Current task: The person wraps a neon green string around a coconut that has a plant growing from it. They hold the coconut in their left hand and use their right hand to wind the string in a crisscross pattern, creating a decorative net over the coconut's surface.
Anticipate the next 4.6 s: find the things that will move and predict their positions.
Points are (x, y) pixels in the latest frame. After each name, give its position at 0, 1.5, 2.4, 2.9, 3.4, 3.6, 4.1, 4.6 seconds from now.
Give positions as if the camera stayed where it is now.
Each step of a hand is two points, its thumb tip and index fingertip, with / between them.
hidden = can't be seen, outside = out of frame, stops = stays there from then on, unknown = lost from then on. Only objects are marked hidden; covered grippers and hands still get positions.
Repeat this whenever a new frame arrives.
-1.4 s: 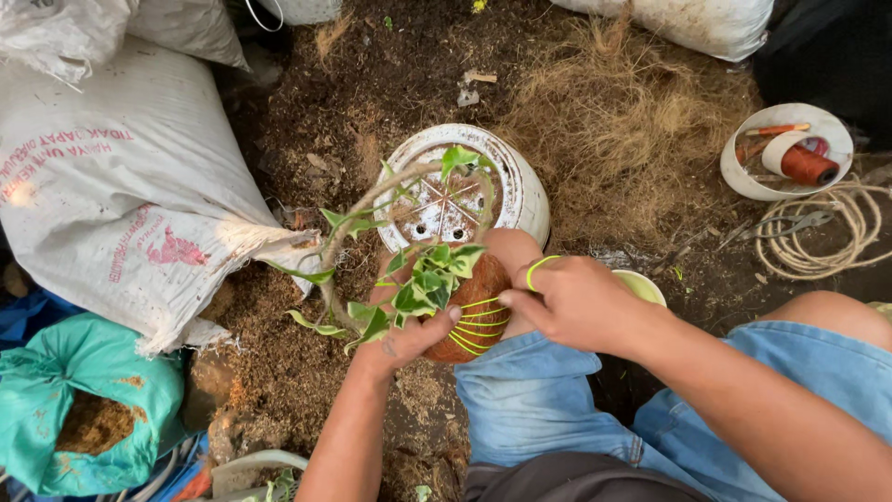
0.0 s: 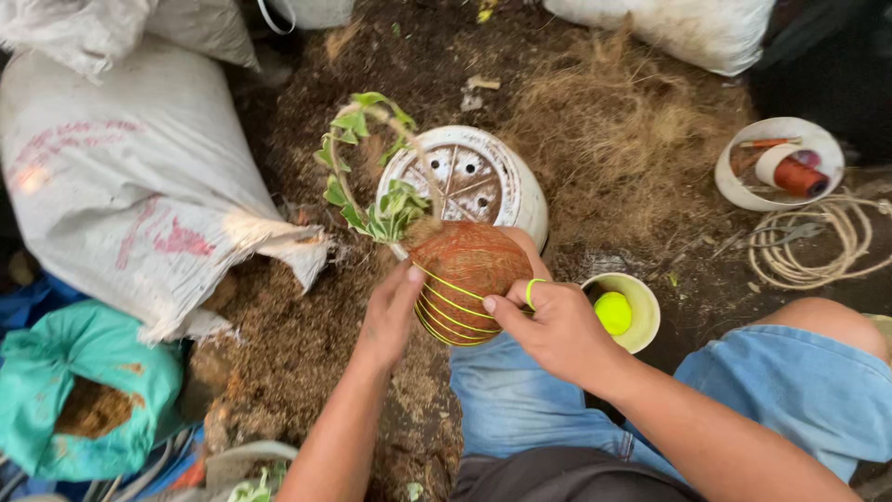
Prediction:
brown coconut with leafy plant: (468, 282) (462, 271) (453, 270) (454, 262) (472, 254) (474, 255) (484, 253) (480, 249)
neon green string: (505, 298) (547, 345) (521, 299) (535, 276) (546, 264) (543, 276) (576, 278) (572, 265)
left hand: (416, 269)/(425, 250) (428, 221)/(437, 230) (415, 219)/(429, 225) (401, 220)/(432, 212) (461, 280)/(429, 233) (493, 282)/(499, 235) (497, 294)/(495, 245) (503, 293)/(493, 239)
right hand: (493, 305)/(510, 327) (563, 369)/(568, 368) (523, 302)/(530, 304) (511, 289)/(506, 230) (526, 275)/(524, 219) (524, 288)/(527, 230) (592, 281)/(620, 287) (587, 266)/(617, 272)

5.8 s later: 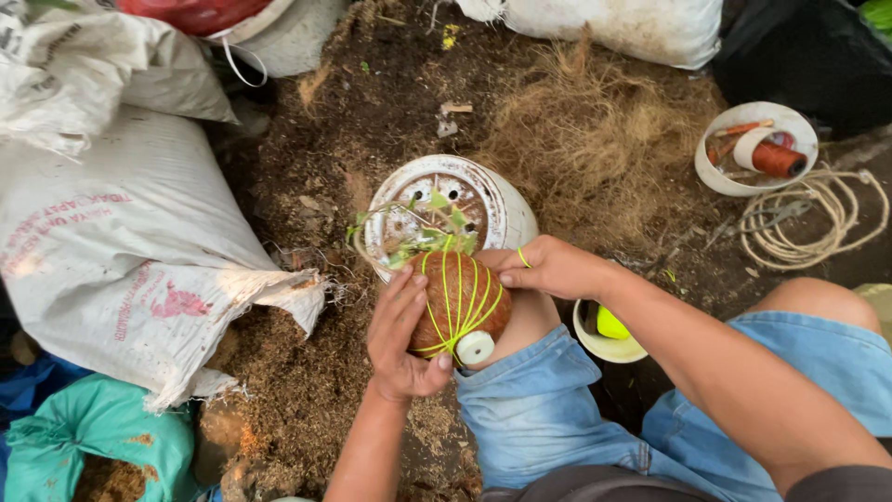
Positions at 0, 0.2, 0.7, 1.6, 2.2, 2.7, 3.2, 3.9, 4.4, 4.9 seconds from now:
brown coconut with leafy plant: (454, 303) (465, 300) (458, 307) (470, 306) (466, 310) (454, 322) (466, 344) (462, 341) (467, 338) (450, 348)
neon green string: (510, 271) (526, 267) (501, 304) (531, 270) (509, 266) (506, 272) (501, 314) (520, 312) (523, 295) (499, 298)
left hand: (445, 348)/(426, 291) (435, 356)/(421, 298) (475, 349)/(460, 291) (487, 346)/(483, 304) (473, 357)/(464, 302) (351, 317)/(389, 276) (510, 364)/(424, 281) (492, 365)/(449, 286) (502, 371)/(460, 292) (435, 364)/(417, 295)
right hand: (503, 282)/(494, 282) (518, 286)/(506, 275) (491, 329)/(526, 322) (542, 273)/(551, 266) (497, 277)/(487, 266) (488, 297)/(508, 288) (469, 343)/(515, 317) (527, 319)/(552, 308) (533, 297)/(549, 289) (487, 311)/(507, 319)

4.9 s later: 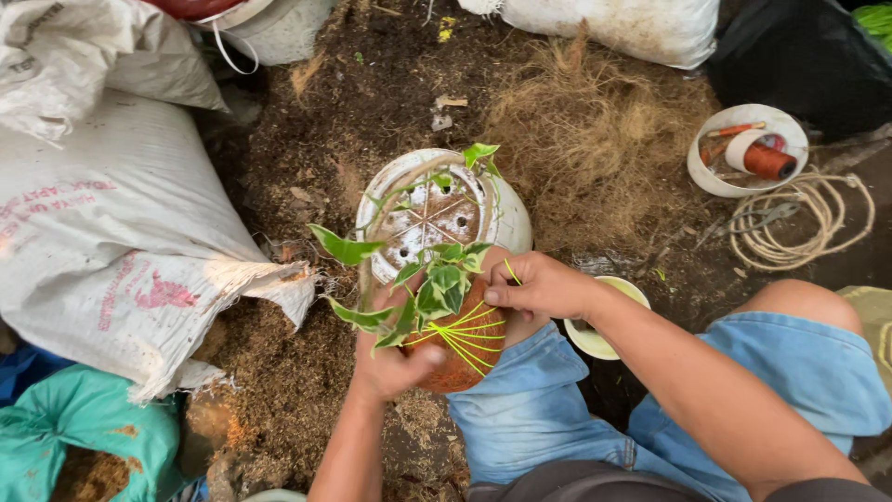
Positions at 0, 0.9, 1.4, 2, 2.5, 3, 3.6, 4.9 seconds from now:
brown coconut with leafy plant: (450, 332) (451, 308) (455, 304) (453, 303) (460, 296) (458, 297) (443, 297) (445, 293)
neon green string: (502, 286) (505, 304) (517, 312) (519, 304) (503, 310) (502, 319) (538, 357) (513, 286)
left hand: (436, 345)/(421, 277) (468, 307)/(434, 270) (460, 294)/(434, 268) (443, 292)/(417, 266) (397, 270)/(424, 234) (491, 343)/(471, 283) (462, 340)/(421, 282) (432, 330)/(393, 276)
right hand: (489, 298)/(508, 307) (478, 307)/(502, 329) (523, 322)/(537, 323) (515, 310)/(527, 317) (494, 322)/(516, 334) (485, 324)/(503, 336) (554, 369)/(596, 393) (505, 308)/(495, 253)

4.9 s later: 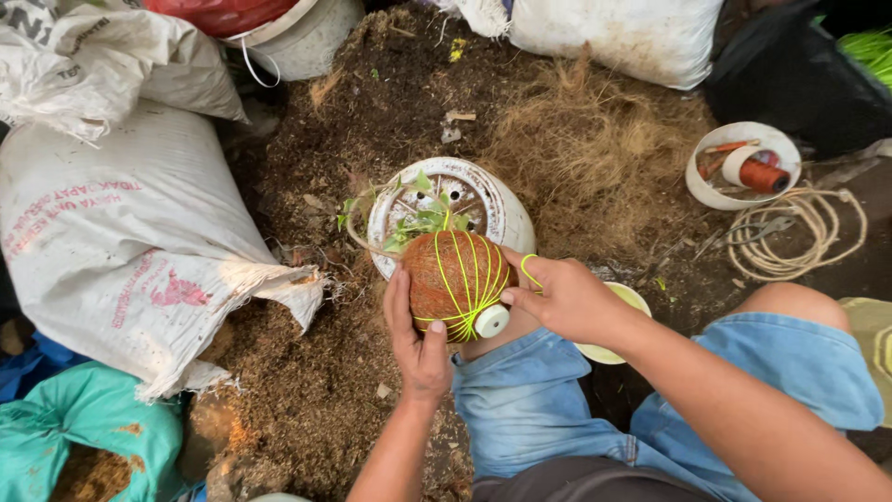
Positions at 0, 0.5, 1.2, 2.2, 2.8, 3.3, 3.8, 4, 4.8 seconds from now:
brown coconut with leafy plant: (453, 283) (457, 283) (465, 278) (457, 278) (454, 272) (462, 284) (483, 301) (480, 296) (479, 295)
neon green string: (519, 279) (517, 282) (544, 296) (548, 321) (524, 264) (520, 259) (522, 282) (509, 283) (566, 305)
left hand: (440, 315)/(404, 265) (500, 317)/(457, 257) (500, 319)/(461, 266) (491, 308)/(455, 258) (489, 307)/(453, 256) (480, 326)/(440, 268) (458, 336)/(429, 268) (482, 331)/(479, 279) (482, 331)/(493, 300)
right hand: (510, 299)/(501, 247) (508, 302)/(500, 251) (555, 298)/(587, 301) (565, 331)/(608, 330) (529, 265)/(538, 262) (513, 275)/(527, 280) (515, 311)/(541, 303) (501, 319)/(522, 307) (601, 354)/(571, 345)

